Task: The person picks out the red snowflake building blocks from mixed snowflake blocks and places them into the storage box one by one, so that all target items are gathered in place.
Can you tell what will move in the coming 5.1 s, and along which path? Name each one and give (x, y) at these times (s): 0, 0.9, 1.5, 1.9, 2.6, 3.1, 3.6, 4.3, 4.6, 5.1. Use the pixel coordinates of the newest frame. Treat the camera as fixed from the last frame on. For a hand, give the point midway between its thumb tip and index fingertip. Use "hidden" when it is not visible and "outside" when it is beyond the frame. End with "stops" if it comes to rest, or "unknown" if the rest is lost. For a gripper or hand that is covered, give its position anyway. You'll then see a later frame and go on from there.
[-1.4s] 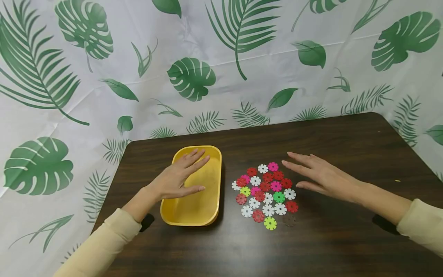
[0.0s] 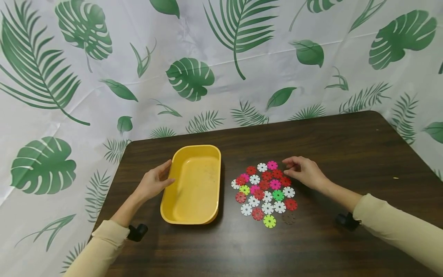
red snowflake block: (278, 175) (277, 174) (276, 174) (276, 173) (272, 166) (253, 159) (226, 156) (195, 156) (187, 156) (183, 159)
right hand: (286, 168) (279, 173) (279, 172) (280, 171) (275, 164) (256, 156) (229, 153) (198, 152) (191, 152) (187, 156)

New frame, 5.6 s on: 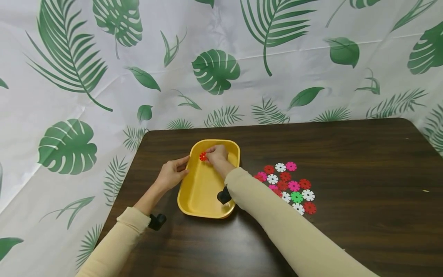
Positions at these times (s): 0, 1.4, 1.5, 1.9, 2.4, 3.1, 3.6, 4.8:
right hand: (207, 155) (211, 156) (212, 155) (211, 147) (235, 143) (293, 158) (310, 170) (309, 182)

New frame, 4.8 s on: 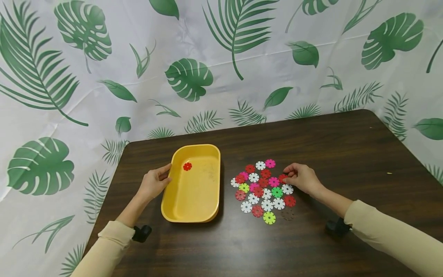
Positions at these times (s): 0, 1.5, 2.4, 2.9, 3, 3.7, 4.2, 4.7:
red snowflake block: (283, 178) (284, 178) (283, 178) (277, 171) (272, 168) (218, 158) (192, 156) (185, 162)
right hand: (286, 176) (286, 177) (287, 175) (279, 168) (274, 165) (221, 155) (195, 153) (187, 160)

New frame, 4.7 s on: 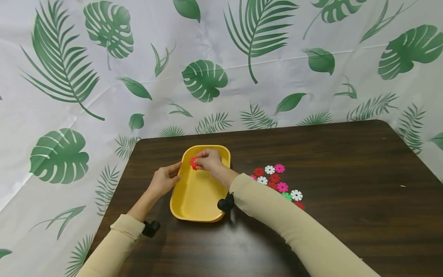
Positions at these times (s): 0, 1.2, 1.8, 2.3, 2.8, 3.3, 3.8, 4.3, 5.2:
red snowflake block: (195, 162) (194, 174) stops
right hand: (197, 159) (197, 172) (198, 173) (199, 172) (199, 172) (198, 170) (196, 162) (212, 153) (277, 166)

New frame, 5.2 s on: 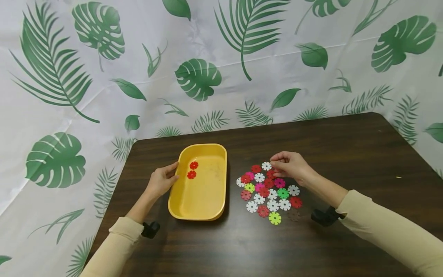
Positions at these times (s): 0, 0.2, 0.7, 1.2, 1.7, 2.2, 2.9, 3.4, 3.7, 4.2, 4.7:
red snowflake block: (296, 202) (296, 202) (296, 202) (295, 202) (295, 201) (295, 201) (296, 202) (296, 201) (297, 201) (295, 197) (278, 182)
right hand: (273, 162) (284, 170) (295, 190) (295, 198) (295, 201) (295, 201) (296, 202) (296, 200) (298, 199) (295, 194) (278, 179)

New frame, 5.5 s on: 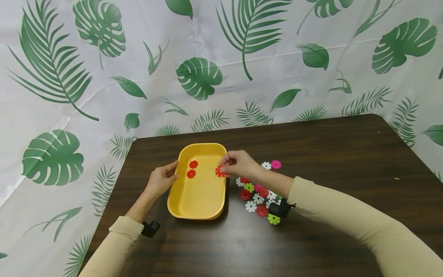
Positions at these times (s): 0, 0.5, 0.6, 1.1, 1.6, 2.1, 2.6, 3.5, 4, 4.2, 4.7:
red snowflake block: (221, 172) (197, 172) (193, 172) (188, 176) (185, 176) (187, 178) (188, 182) stops
right hand: (223, 169) (199, 169) (196, 170) (189, 174) (187, 174) (189, 175) (191, 177) stops

